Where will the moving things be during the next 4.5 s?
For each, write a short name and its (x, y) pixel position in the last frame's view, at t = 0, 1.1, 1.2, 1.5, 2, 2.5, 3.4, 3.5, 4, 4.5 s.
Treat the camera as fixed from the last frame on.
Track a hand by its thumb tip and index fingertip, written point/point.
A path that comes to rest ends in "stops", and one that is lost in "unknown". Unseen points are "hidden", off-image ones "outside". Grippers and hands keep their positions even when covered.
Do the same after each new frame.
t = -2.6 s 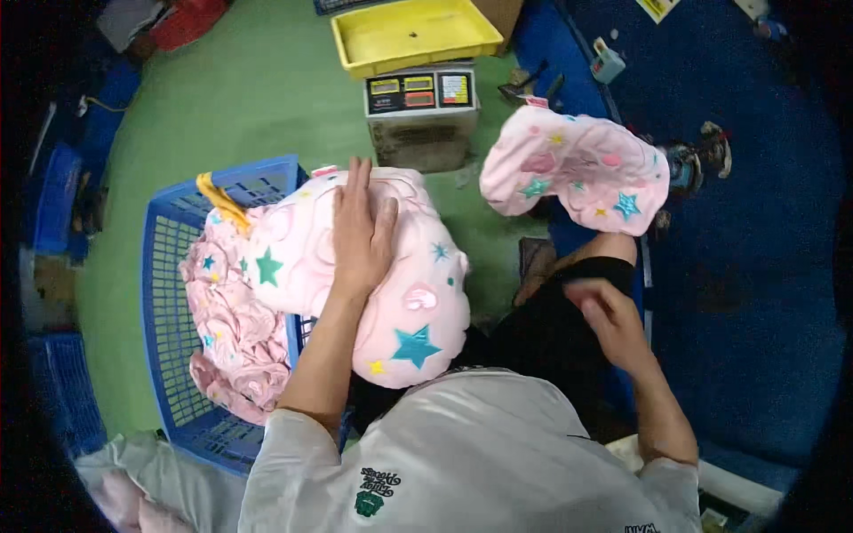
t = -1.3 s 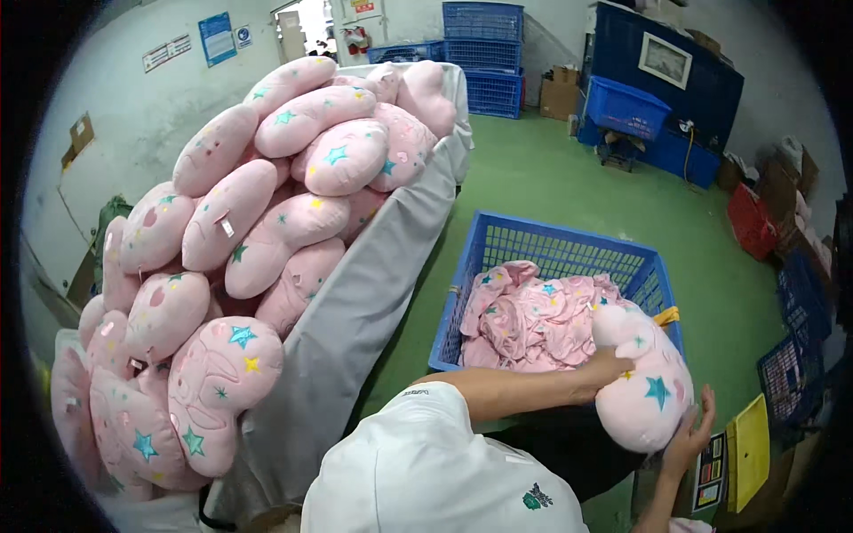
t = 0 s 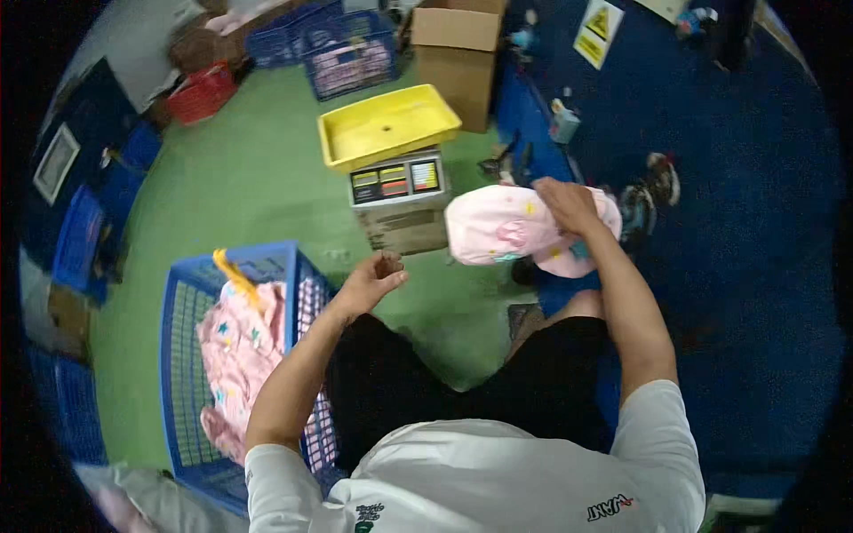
pink heart-shaped pillow: (526, 227) (493, 207) (493, 207) (496, 199) (478, 192) (483, 203) (474, 198) (475, 207) (463, 193) (459, 175)
left hand: (407, 275)/(403, 261) (435, 217)/(417, 173) (438, 225)/(422, 177) (438, 207)/(413, 168) (417, 196)/(392, 164) (421, 221)/(399, 183) (413, 216)/(383, 177) (421, 236)/(394, 203) (392, 203)/(366, 183) (440, 202)/(436, 202)
right hand: (539, 190)/(542, 189) (548, 163)/(559, 176) (550, 159)/(560, 174) (561, 155)/(568, 171) (552, 158)/(562, 173) (548, 161)/(560, 176) (544, 157)/(554, 172) (538, 163)/(551, 178) (534, 172)/(547, 180) (524, 156)/(535, 162)

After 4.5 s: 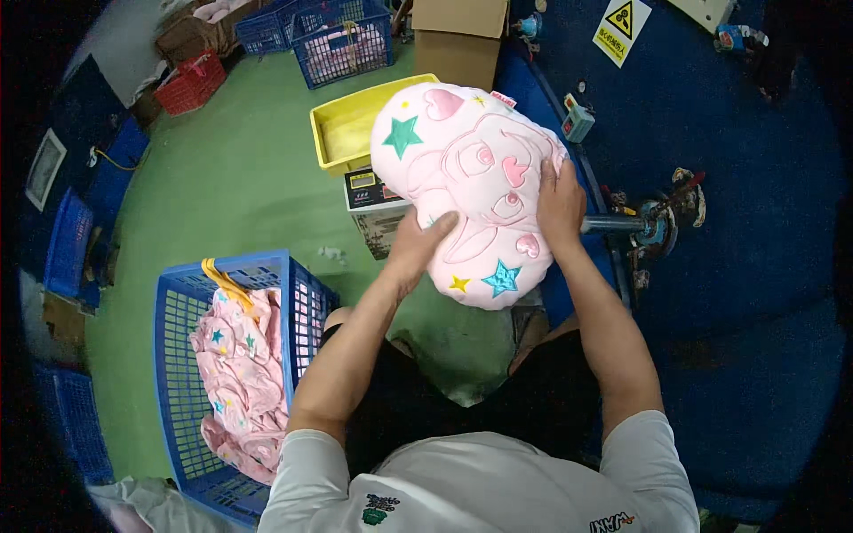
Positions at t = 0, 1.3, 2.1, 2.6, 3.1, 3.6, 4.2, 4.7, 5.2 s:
pink heart-shaped pillow: (471, 187) (457, 153) (441, 197) (431, 209) (447, 270) (438, 257) (422, 185) (428, 167) (369, 132)
left hand: (449, 217)/(443, 214) (428, 186)/(419, 168) (453, 239)/(442, 223) (437, 259)/(427, 239) (472, 317)/(474, 306) (462, 309)/(458, 295) (410, 234)/(406, 216) (396, 193)/(392, 182) (340, 148)/(346, 149)
right hand: (543, 165)/(553, 170) (522, 174)/(530, 174) (527, 181)/(534, 182) (510, 190)/(524, 185) (502, 214)/(529, 216) (504, 213)/(529, 215) (512, 200)/(528, 208) (508, 210)/(525, 215) (456, 234)/(468, 231)

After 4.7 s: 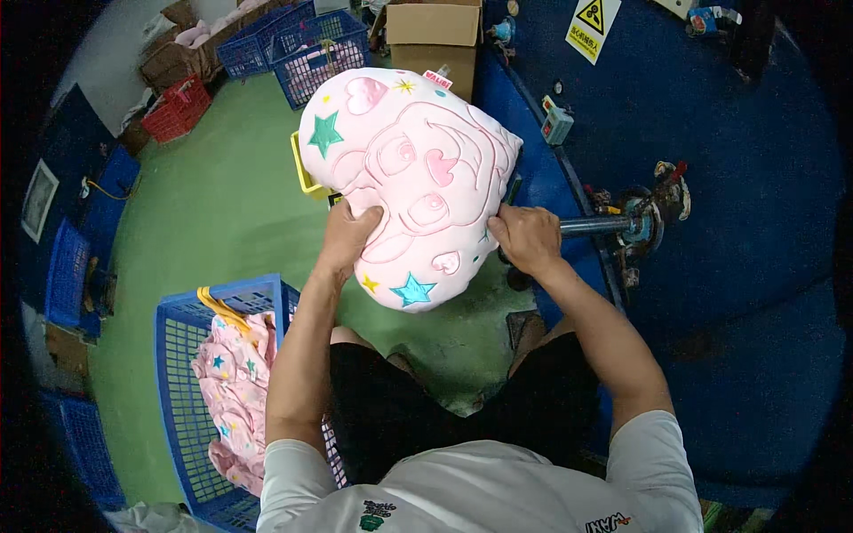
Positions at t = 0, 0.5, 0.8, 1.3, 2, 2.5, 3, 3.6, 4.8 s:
pink heart-shaped pillow: (408, 184) (349, 154) (357, 140) (365, 130) stops
pink heart-shaped pillow cover: hidden hidden hidden hidden hidden (264, 420) (179, 359) (236, 362) (326, 374)
left hand: (377, 213)/(374, 202) (321, 171)/(327, 172) (328, 151)/(335, 160) (281, 364)/(284, 361) (327, 420)/(325, 424) (225, 390)/(225, 391) (138, 338)/(141, 327) (166, 318)/(164, 299) (370, 390)/(369, 389)
right hand: (490, 220)/(508, 224) (440, 249)/(451, 245) (448, 247)/(455, 243) (449, 239)/(445, 230) (458, 233)/(468, 235) (460, 226)/(464, 225) (451, 232)/(461, 229) (447, 229)/(457, 226) (445, 232)/(451, 230)

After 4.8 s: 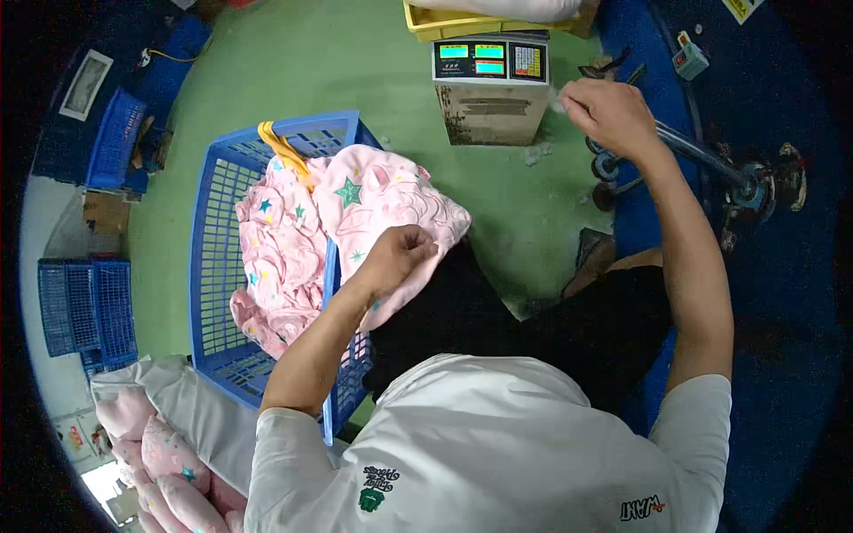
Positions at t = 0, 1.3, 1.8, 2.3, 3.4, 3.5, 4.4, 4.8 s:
pink heart-shaped pillow: (507, 8) (507, 8) (507, 8) (507, 8) (507, 8) (507, 8) outside outside
pink heart-shaped pillow cover: (386, 224) (545, 175) (540, 182) (543, 160) (562, 175) (575, 190) (633, 138) (630, 150)
left hand: (431, 253)/(430, 252) (584, 101)/(584, 107) (544, 110)/(547, 112) (568, 100)/(570, 104) (590, 91)/(592, 90) (594, 82)/(597, 77) outside/(496, 5) (475, 14)/(468, 14)
right hand: (572, 99)/(578, 101) (587, 159)/(583, 150) (555, 130)/(541, 128) (568, 126)/(554, 120) (628, 137)/(607, 131) (638, 134)/(609, 129) (634, 84)/(640, 69) (616, 81)/(622, 73)

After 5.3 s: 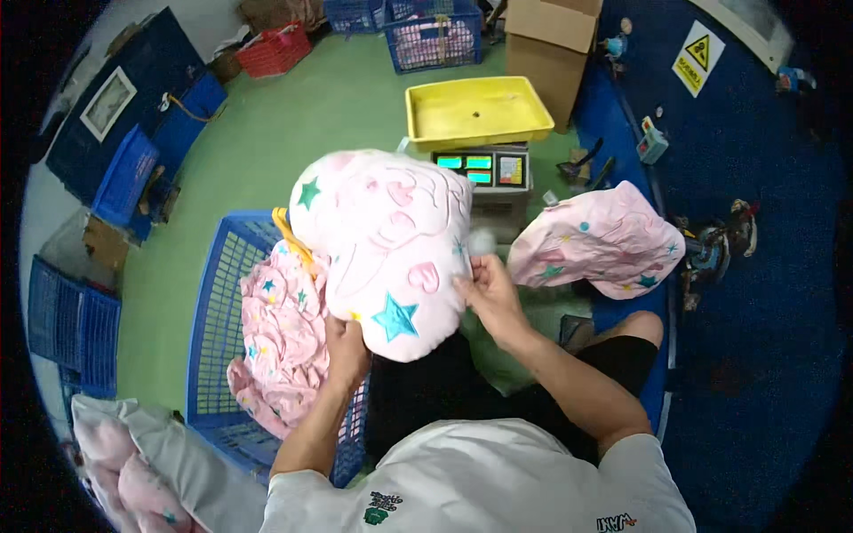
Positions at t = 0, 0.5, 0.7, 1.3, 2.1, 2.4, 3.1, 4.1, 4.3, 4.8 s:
pink heart-shaped pillow: (386, 247) (382, 303) (392, 298) (401, 295) (411, 302) (409, 299) (407, 294) (408, 298) (405, 294) (406, 303)
wad of white stuffing: hidden hidden hidden hidden hidden (491, 351) (460, 285) (485, 274) (478, 266) (481, 326)
left hand: (359, 316)/(357, 294) (403, 279)/(388, 241) (416, 274)/(404, 239) (409, 267)/(396, 243) (413, 277)/(397, 242) (411, 268)/(395, 236) (422, 262)/(408, 235) (430, 262)/(418, 239) (438, 261)/(426, 240) (406, 277)/(398, 252)
right hand: (457, 283)/(462, 266) (450, 329)/(452, 314) (453, 319)/(452, 309) (452, 304)/(449, 294) (476, 345)/(468, 346) (502, 345)/(489, 344) (446, 313)/(449, 307) (466, 298)/(474, 298) (463, 304)/(470, 303) (489, 345)/(479, 338)

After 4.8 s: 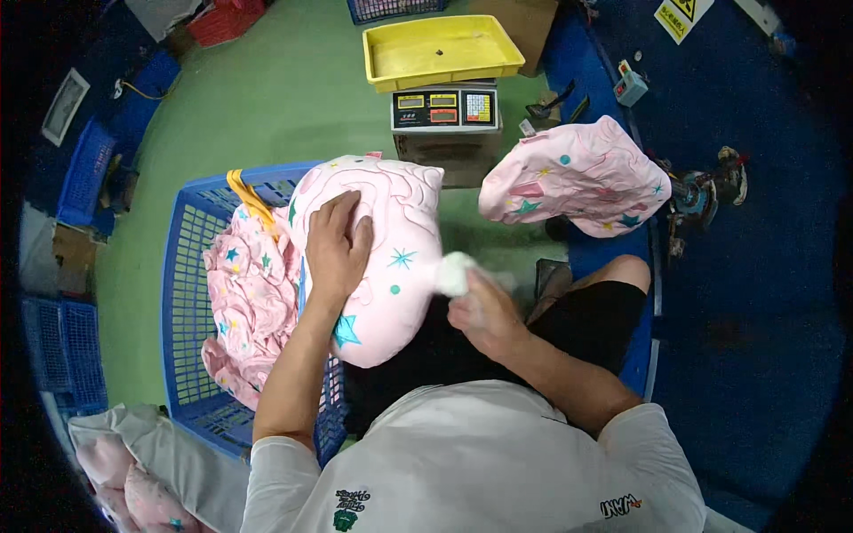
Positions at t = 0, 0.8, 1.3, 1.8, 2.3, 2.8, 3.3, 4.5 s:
pink heart-shaped pillow: (369, 253) (375, 241) (361, 248) (350, 263) (373, 257) (361, 257) (349, 250) hidden
wad of white stuffing: (454, 273) (618, 475) hidden hidden hidden hidden hidden hidden
left hand: (368, 224)/(358, 197) (369, 213)/(363, 186) (380, 222)/(371, 190) (361, 238)/(343, 198) (396, 270)/(364, 217) (378, 283)/(331, 239) (356, 303)/(352, 285) outside
right hand: (465, 294)/(454, 287) (607, 477)/(608, 467) (597, 338)/(595, 317) (393, 277)/(391, 290) (434, 290)/(438, 295) (391, 263)/(380, 210) (378, 243)/(363, 210) (417, 167)/(411, 161)

